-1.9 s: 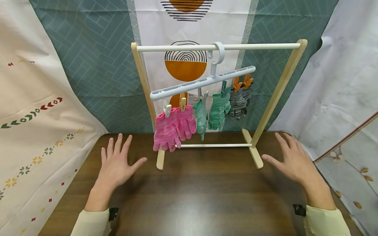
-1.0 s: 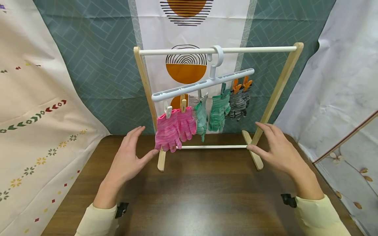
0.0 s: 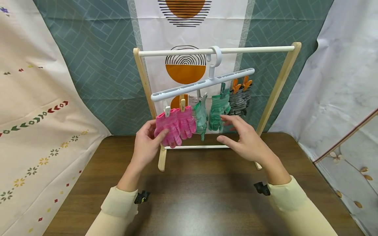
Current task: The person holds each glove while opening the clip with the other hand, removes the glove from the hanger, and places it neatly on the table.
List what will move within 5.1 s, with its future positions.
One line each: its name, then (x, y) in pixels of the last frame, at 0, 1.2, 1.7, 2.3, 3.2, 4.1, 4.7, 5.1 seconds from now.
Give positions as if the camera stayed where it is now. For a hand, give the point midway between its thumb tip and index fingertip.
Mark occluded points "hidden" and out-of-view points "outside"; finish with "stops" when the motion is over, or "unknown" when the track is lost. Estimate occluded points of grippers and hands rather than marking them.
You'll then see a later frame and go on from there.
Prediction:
pink knit glove: (168, 129) (170, 133) (170, 134) (169, 136) (166, 136) (163, 139) (153, 140) (145, 139)
pale blue clip hanger: (207, 83) (207, 83) (210, 83) (212, 83) (215, 83) stops
left hand: (164, 126) (166, 126) (167, 127) (166, 129) (158, 127) (154, 130) (143, 133) (134, 133)
right hand: (217, 128) (169, 109) (164, 105) (162, 106) (164, 106) (165, 106) (167, 105) (166, 103)

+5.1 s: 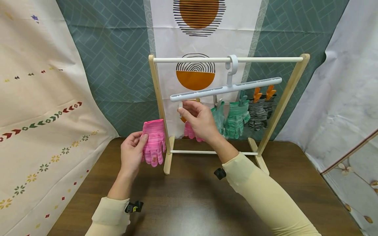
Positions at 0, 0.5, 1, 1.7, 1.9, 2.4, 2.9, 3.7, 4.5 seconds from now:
pink knit glove: (154, 142) (148, 141) (144, 142) (142, 140) (141, 140) (136, 141) (134, 144) (131, 153) (128, 158)
left hand: (144, 134) (139, 134) (134, 135) (130, 134) (128, 134) (123, 135) (123, 137) (122, 146) (116, 150)
right hand: (177, 107) (179, 106) (180, 107) (185, 114) (187, 118) (193, 128) (200, 133) (211, 138) (214, 141)

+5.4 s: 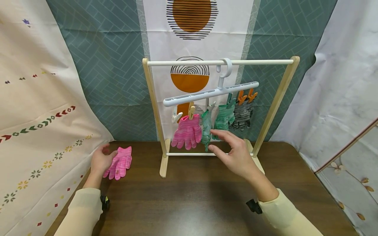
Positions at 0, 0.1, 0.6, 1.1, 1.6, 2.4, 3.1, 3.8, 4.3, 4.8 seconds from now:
pink knit glove: (188, 132) (188, 132) (188, 132) (188, 132) (188, 132) (188, 132) (186, 129) (185, 133) (185, 137) (186, 140)
left hand: (110, 148) (110, 147) (115, 141) (126, 134) (143, 131) (170, 127) (179, 125) (181, 128) (181, 130) (183, 132)
right hand: (209, 140) (208, 139) (208, 136) (207, 133) (206, 129) (202, 123) (195, 115) (191, 110) (187, 108) (188, 106)

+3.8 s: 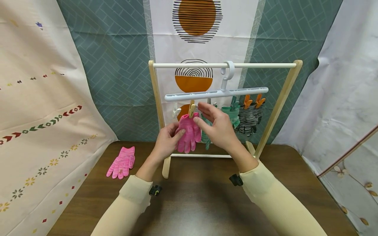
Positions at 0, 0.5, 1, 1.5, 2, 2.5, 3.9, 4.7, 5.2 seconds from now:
pink knit glove: (188, 133) (189, 137) (190, 140) (190, 140) (189, 141) (188, 141) (182, 146) (168, 150) (161, 149)
left hand: (184, 128) (184, 130) (186, 133) (186, 133) (184, 134) (183, 134) (177, 139) (161, 143) (154, 142)

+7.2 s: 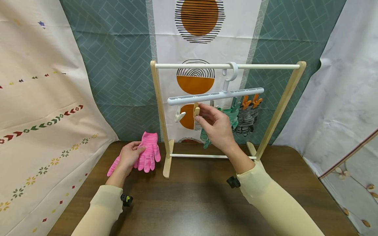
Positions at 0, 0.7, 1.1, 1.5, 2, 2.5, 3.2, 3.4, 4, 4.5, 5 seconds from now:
pink knit glove: (148, 151) (148, 154) (150, 156) (150, 157) (152, 159) (152, 161) (149, 163) stops
left hand: (142, 145) (143, 148) (144, 150) (145, 151) (145, 152) (144, 152) (144, 149) (144, 148) (146, 146) (152, 146) (161, 146)
right hand: (195, 111) (199, 115) (205, 119) (208, 123) (212, 127) (218, 128) (222, 128) (224, 127) (224, 121) (220, 117) (215, 111)

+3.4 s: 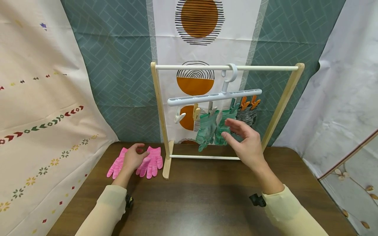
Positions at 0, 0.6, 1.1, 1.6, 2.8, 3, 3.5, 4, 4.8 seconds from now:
left hand: (143, 149) (146, 147) (152, 147) (161, 146) (181, 141) (185, 138) (193, 133) (196, 130) (200, 130)
right hand: (223, 127) (223, 122) (220, 117) (215, 112) (209, 109) (209, 110) (207, 109) (205, 109) (205, 106)

